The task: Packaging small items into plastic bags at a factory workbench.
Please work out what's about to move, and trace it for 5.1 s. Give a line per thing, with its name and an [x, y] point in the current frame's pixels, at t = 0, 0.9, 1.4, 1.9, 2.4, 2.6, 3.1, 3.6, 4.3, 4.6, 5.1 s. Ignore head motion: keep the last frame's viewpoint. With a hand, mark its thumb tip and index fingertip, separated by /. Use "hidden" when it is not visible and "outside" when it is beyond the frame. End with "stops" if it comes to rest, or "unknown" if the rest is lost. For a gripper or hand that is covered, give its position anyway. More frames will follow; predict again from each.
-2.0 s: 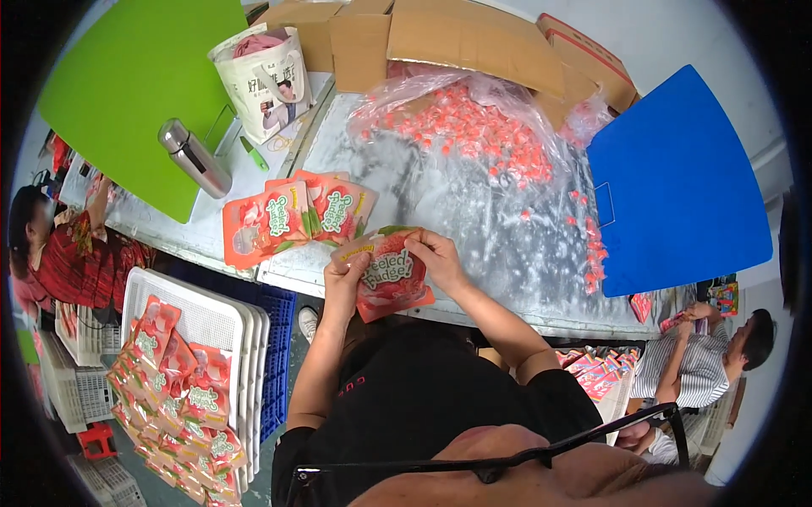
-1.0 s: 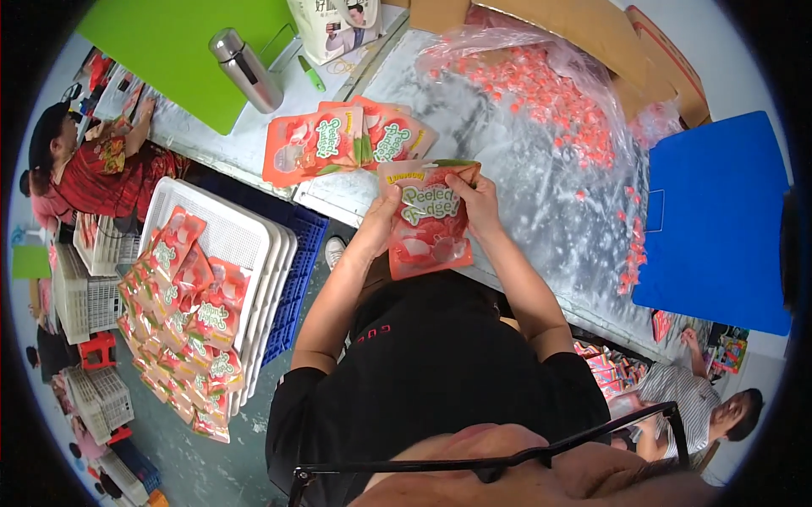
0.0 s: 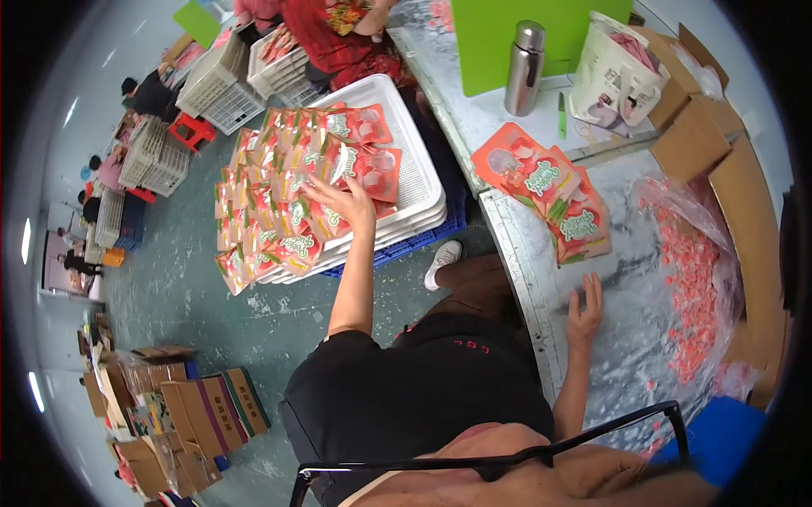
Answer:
red fudge pouch: [528, 170] [543, 173] [555, 205] [565, 230] [576, 287] [583, 290] [548, 259] [551, 261] [534, 283] [534, 279] [543, 288]
handful of red wrapped candies: hidden hidden hidden hidden hidden hidden [657, 220] [641, 241] [606, 325] [607, 327] [599, 327]
left hand: [347, 176]/[317, 173] [549, 212]/[535, 204] [569, 245]/[555, 234] [580, 252]/[564, 247] [565, 304]/[605, 269] [548, 306]/[601, 280] [547, 274]/[562, 236] [549, 282]/[566, 240] [524, 297]/[555, 259] [522, 295]/[552, 257] [531, 303]/[563, 265]
right hand: [575, 291]/[585, 274] [582, 281]/[587, 269] [571, 266]/[581, 249] [544, 274]/[552, 262] [553, 292]/[558, 273] [564, 307]/[568, 291] [639, 203]/[663, 198] [611, 232]/[621, 223] [619, 348]/[631, 337] [599, 342]/[619, 333] [574, 324]/[599, 308]

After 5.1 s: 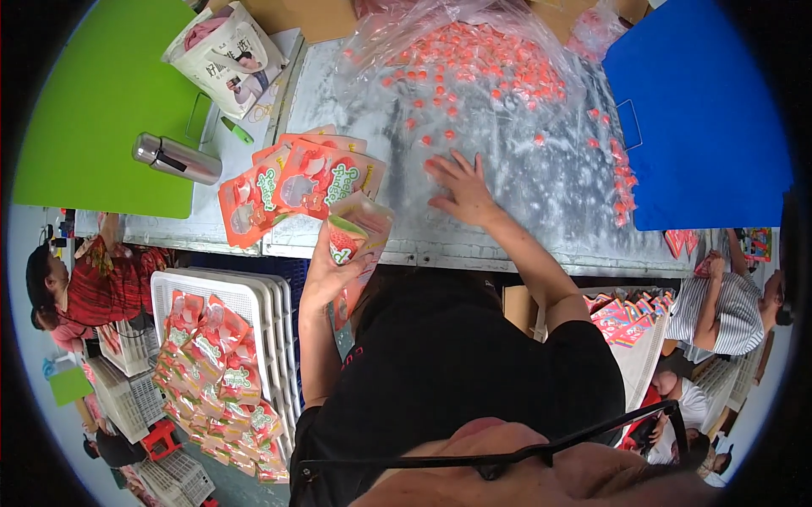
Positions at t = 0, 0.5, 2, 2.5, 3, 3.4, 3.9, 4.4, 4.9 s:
red fudge pouch: [355, 243] [361, 242] [366, 216] [364, 224] [360, 228] [361, 229] [385, 215] [368, 208] [355, 223]
handful of red wrapped candies: [449, 177] [431, 180] hidden hidden hidden hidden hidden hidden hidden
handful of red wrapped candies: hidden hidden [436, 107] [431, 144] [446, 174] [437, 170] [414, 176] hidden hidden
left hand: [365, 261]/[347, 209] [373, 256]/[352, 206] [386, 228]/[339, 193] [384, 234]/[338, 200] [380, 235]/[336, 201] [380, 238]/[336, 202] [403, 231]/[369, 184] [400, 230]/[357, 187] [381, 236]/[338, 203]
right hand: [432, 203]/[430, 169] [425, 204]/[415, 178] [402, 139]/[413, 109] [413, 167]/[415, 140] [457, 181]/[457, 147] [422, 183]/[421, 165] [429, 144]/[412, 151] [409, 125]/[412, 105] [412, 115]/[413, 92]

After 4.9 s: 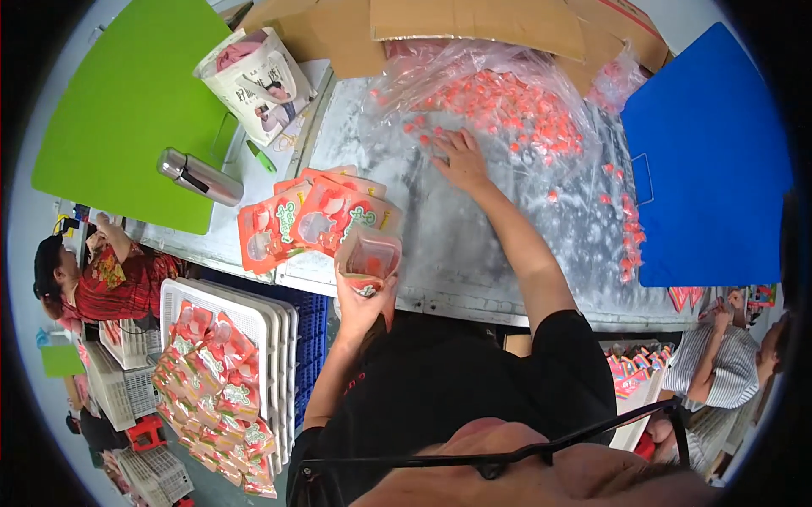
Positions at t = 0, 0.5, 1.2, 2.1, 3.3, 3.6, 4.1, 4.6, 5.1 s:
red fudge pouch: [368, 266] [374, 274] [364, 274] [376, 269] [407, 241] [400, 235] [403, 262] stops
handful of red wrapped candies: [444, 139] [472, 204] [466, 206] [424, 198] [414, 206] [414, 229] hidden hidden hidden
left hand: [392, 281]/[353, 244] [398, 291]/[361, 251] [388, 290]/[353, 254] [393, 287]/[362, 246] [422, 257]/[388, 212] [427, 242]/[368, 215] [415, 284]/[382, 221] [425, 291]/[416, 240] [426, 284]/[419, 242]
right hand: [432, 161]/[435, 138] [511, 186]/[498, 170] [448, 168]/[439, 160] [411, 211]/[411, 180] [421, 200]/[406, 194] [423, 198]/[414, 186] [447, 271]/[436, 267] [437, 293]/[436, 290] [433, 285]/[434, 279]

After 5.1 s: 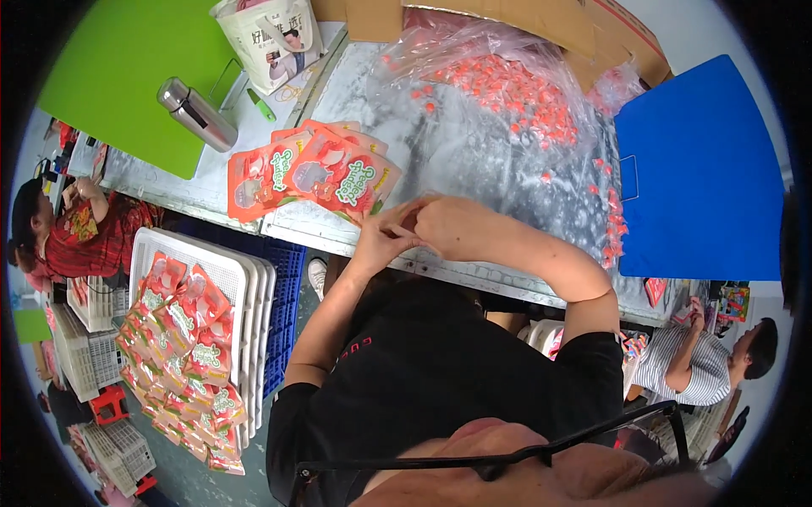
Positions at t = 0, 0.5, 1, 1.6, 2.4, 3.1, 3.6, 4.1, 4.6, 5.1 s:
red fudge pouch: [406, 222] [408, 223] [429, 214] [496, 249] [406, 226] [226, 274] [160, 302] hidden hidden hidden
red fudge pouch: [340, 174] [340, 174] [340, 174] [340, 174] [340, 174] [340, 174] [340, 174] [340, 174] [368, 163] [378, 166]
left hand: [424, 242]/[421, 200] [422, 233]/[420, 200] [421, 230]/[419, 206] [388, 205]/[394, 195] [347, 197]/[367, 186] [228, 251]/[249, 214] [198, 266]/[176, 259] [210, 227]/[194, 218] [374, 214]/[372, 211] [375, 199]/[367, 201]
right hand: [435, 241]/[435, 236] [441, 238]/[442, 230] [458, 210]/[456, 184] [431, 213]/[431, 200] [417, 187]/[411, 191] [352, 160]/[351, 162] [418, 182]/[419, 181] [380, 195]/[393, 179] [400, 179]/[403, 171] [414, 175]/[425, 167]

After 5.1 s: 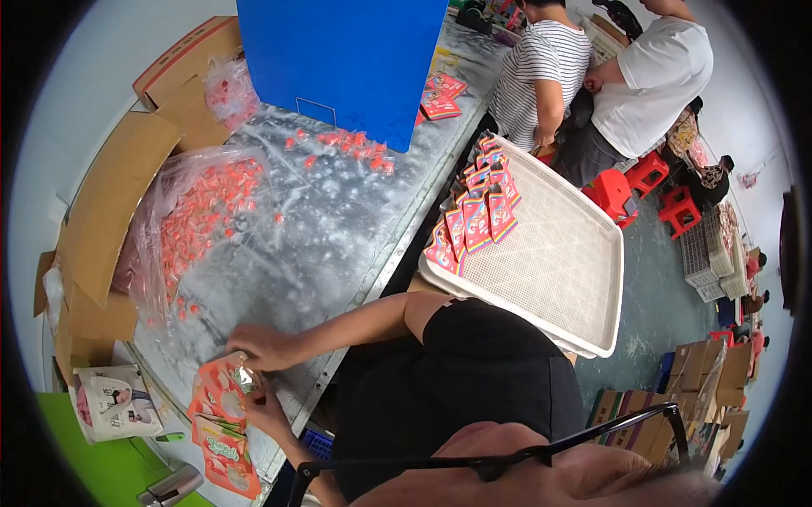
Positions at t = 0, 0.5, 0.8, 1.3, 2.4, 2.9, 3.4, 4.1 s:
red fudge pouch: [228, 384] [237, 394] [237, 382] [247, 390] [294, 404] [282, 424] stops
handful of red wrapped candies: hidden hidden hidden hidden hidden [213, 248] [253, 292] [252, 294]
left hand: [262, 386]/[262, 394] [249, 386]/[252, 395] [244, 380]/[248, 392] [241, 379]/[244, 393] [310, 406]/[281, 366] [298, 418]/[264, 397] [303, 419]/[264, 394] [302, 425]/[257, 402]
right hand: [241, 358]/[235, 348] [270, 390]/[266, 387] [266, 392]/[267, 383] [262, 392]/[254, 395] [296, 386]/[299, 380] [214, 274]/[203, 260] [258, 246]/[247, 240] [264, 302]/[242, 276]

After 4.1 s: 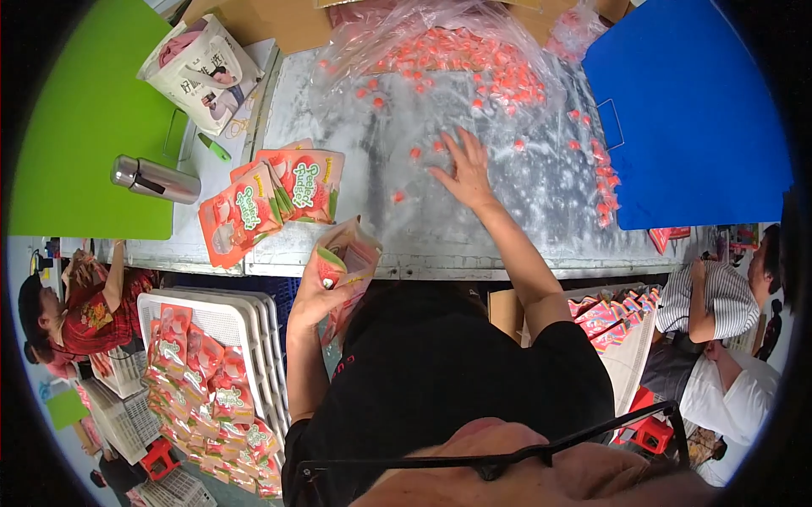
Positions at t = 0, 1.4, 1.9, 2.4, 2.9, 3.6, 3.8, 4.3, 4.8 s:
red fudge pouch: [344, 269] [365, 222] [357, 226] [351, 241] [343, 254] [338, 256] [341, 250] [337, 222] [369, 219]
handful of red wrapped candies: [434, 155] [394, 179] hidden hidden hidden hidden hidden hidden hidden
handful of red wrapped candies: hidden hidden [497, 89] [440, 140] [432, 163] [426, 162] [426, 170] [416, 178] [446, 165]
left hand: [359, 288]/[346, 227] [397, 237]/[361, 187] [376, 236]/[328, 187] [372, 252]/[331, 209] [366, 262]/[322, 218] [363, 266]/[320, 222] [359, 264]/[334, 239] [352, 240]/[323, 205] [383, 236]/[360, 192]
right hand: [432, 170]/[445, 136] [392, 171]/[381, 165] [463, 96]/[477, 78] [435, 140]/[435, 123] [481, 168]/[480, 145] [438, 146]/[427, 130] [415, 198]/[410, 166] [406, 192]/[414, 191] [448, 173]/[439, 166]

